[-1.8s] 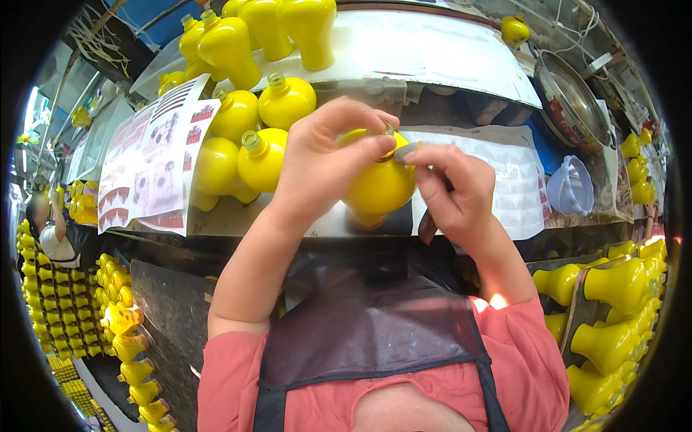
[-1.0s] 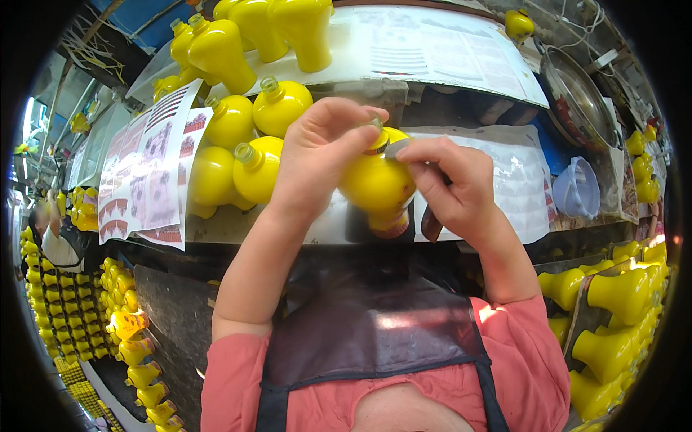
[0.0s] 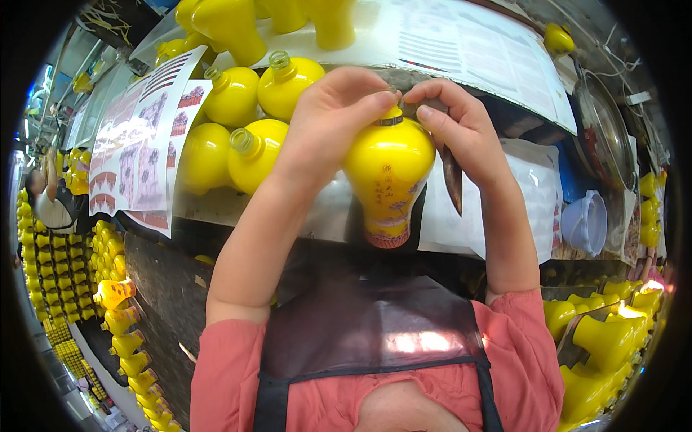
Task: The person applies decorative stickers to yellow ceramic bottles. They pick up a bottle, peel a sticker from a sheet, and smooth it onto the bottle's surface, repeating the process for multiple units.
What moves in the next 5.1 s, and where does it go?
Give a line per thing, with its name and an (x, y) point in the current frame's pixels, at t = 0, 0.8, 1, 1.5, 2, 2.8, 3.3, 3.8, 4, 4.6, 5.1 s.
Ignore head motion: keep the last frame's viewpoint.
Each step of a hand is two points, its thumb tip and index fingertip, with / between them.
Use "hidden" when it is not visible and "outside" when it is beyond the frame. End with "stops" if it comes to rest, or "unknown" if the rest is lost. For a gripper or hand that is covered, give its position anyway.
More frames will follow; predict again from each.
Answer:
yellow bottle with flower decoration: (388, 173) (387, 160) (384, 155) (396, 150) (394, 152) (395, 148) (399, 149) (401, 152) (403, 155) (401, 180) (359, 248)
brown flat scraper: (453, 181) (444, 207) (436, 206) (441, 203) (448, 205) (449, 202) (450, 204) (446, 213) (448, 217) (456, 240) (449, 256)
left hand: (389, 95)/(388, 91) (337, 116)/(344, 90) (335, 124)/(351, 102) (352, 104)/(387, 99) (346, 108)/(388, 100) (399, 176)/(358, 104) (407, 184)/(365, 104) (409, 193)/(363, 106) (407, 198)/(360, 109) (400, 130)/(400, 108) (353, 279)/(325, 243)
right hand: (421, 113)/(408, 104) (419, 153)/(397, 147) (412, 148)/(395, 145) (433, 138)/(407, 141) (434, 143)/(411, 140) (435, 137)/(414, 141) (433, 142)/(413, 144) (430, 148)/(414, 154) (429, 153)/(417, 160) (425, 197)/(414, 157) (404, 257)/(371, 159)

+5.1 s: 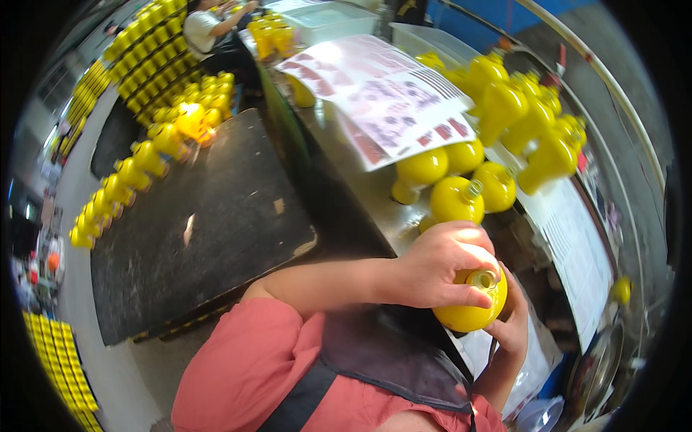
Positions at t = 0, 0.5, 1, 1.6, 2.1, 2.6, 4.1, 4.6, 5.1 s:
yellow bottle with flower decoration: (471, 299) (266, 178) (231, 122) (233, 114) (234, 110) (236, 105) (228, 103) stops
brown flat scraper: (493, 348) (492, 281) hidden hidden hidden hidden hidden hidden hidden
left hand: (485, 305)/(490, 276) (258, 152)/(247, 144) (225, 98)/(210, 108) (227, 89)/(213, 97) (228, 84)/(213, 92) (228, 83)/(210, 89) (354, 191)/(352, 186) (185, 112)/(170, 108) (193, 113)/(183, 106)
right hand: (480, 326)/(496, 263) (479, 245)/(475, 230) (505, 266)/(500, 265) (510, 263)/(502, 265) (510, 263)/(502, 265) (509, 260)/(502, 262) (500, 266)/(494, 266) (511, 263)/(505, 262) (512, 268)/(508, 267)

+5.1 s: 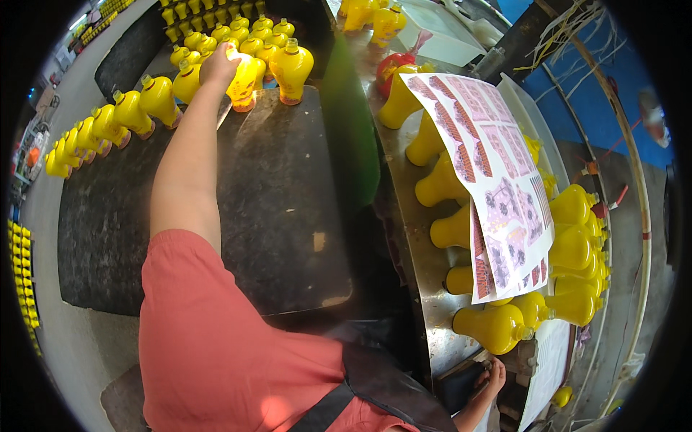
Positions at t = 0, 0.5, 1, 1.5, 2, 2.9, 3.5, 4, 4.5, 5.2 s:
yellow bottle with flower decoration: (242, 80) (253, 113) (474, 371) (501, 378) (490, 371) (490, 372) (490, 373) stops
brown flat scraper: hidden hidden (465, 422) (474, 423) (470, 413) (501, 408) (508, 406) stops
left hand: (238, 59)/(230, 44) (255, 75)/(250, 60) (529, 351)/(540, 336) (550, 374)/(552, 364) (534, 358)/(535, 357) (495, 386)/(518, 351) (490, 384)/(524, 356) stops
right hand: (498, 361)/(495, 358) (496, 358)/(493, 356) (488, 394)/(487, 374) (497, 399)/(512, 377) (495, 390)/(504, 370) (516, 386)/(520, 381) (518, 382)/(523, 376) (519, 382)/(523, 378) (516, 386)/(519, 382) (515, 387)/(519, 384)

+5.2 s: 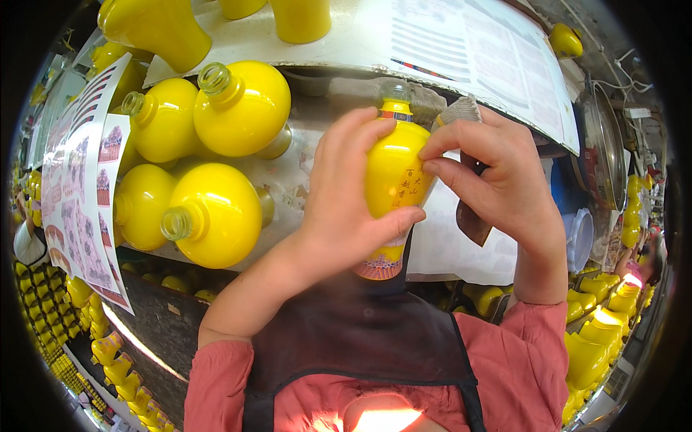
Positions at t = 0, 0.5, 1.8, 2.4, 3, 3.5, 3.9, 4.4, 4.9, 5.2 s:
yellow bottle with flower decoration: (392, 187) (393, 185) (388, 188) (385, 190) (388, 192) (387, 191) (387, 193) (384, 198) (387, 209) (392, 235)
brown flat scraper: (472, 212) (467, 216) (452, 220) (445, 242) (447, 260) (444, 288) hidden hidden hidden (478, 322)
clear lotus flower decal: (412, 191) (412, 190) (407, 191) (398, 205) (403, 212) (404, 229) (403, 241) (400, 251) (415, 259) (439, 266)
right hand: (440, 166)/(438, 156) (433, 167)/(436, 146) (426, 172)/(425, 154) (424, 199)/(425, 192) (429, 225)/(432, 217) (428, 255)/(432, 253) (427, 277)/(429, 275) (424, 290)/(427, 290) (443, 289)/(451, 293) (466, 274)/(474, 273)

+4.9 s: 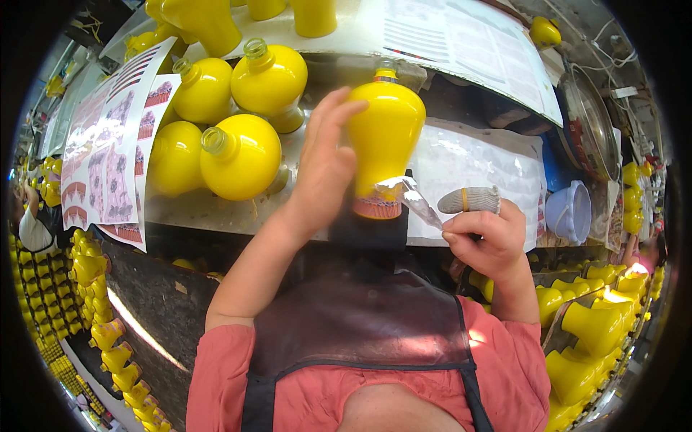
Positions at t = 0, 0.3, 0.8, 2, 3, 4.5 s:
brown flat scraper: hidden (479, 252) (505, 232) hidden hidden (428, 155)
clear lotus flower decal: (413, 198) (434, 197) (436, 193) (609, 119) (594, 102) (390, 134)
left hand: (352, 151)/(360, 102) (408, 186)/(409, 127) (428, 181)/(427, 171) (362, 139)/(334, 90) (382, 144)/(346, 92) (392, 168)/(337, 103)
right hand: (443, 229)/(449, 225) (460, 205)/(467, 200) (475, 164)/(468, 152) (621, 126)/(617, 125) (612, 103)/(611, 97) (385, 99)/(412, 81)

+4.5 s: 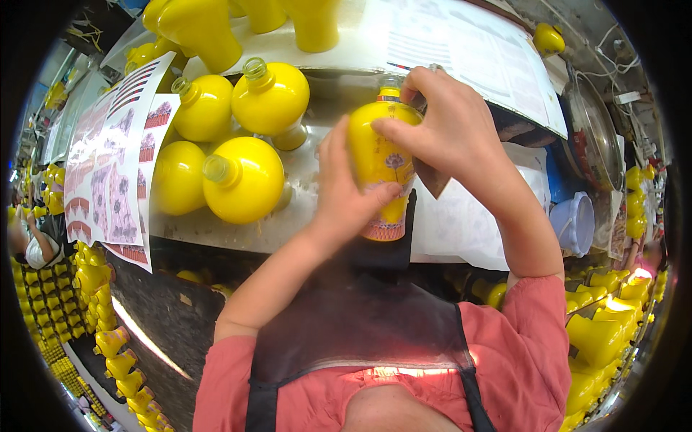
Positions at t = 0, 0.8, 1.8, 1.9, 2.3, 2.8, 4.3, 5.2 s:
brown flat scraper: (431, 176) (434, 219) (448, 218) (433, 232) (422, 230) (416, 230) (424, 224) (420, 239)
left hand: (395, 188)/(340, 121) (386, 190)/(347, 126) (377, 173)/(353, 104) (385, 177)/(376, 113) (386, 184)/(384, 124) (391, 192)/(381, 122) (363, 195)/(352, 137) (373, 196)/(338, 125)
right hand: (389, 120)/(416, 99) (404, 186)/(425, 120) (433, 158)/(435, 114) (410, 183)/(428, 128) (398, 180)/(421, 123) (395, 183)/(430, 123) (406, 182)/(430, 117) (396, 191)/(419, 141)

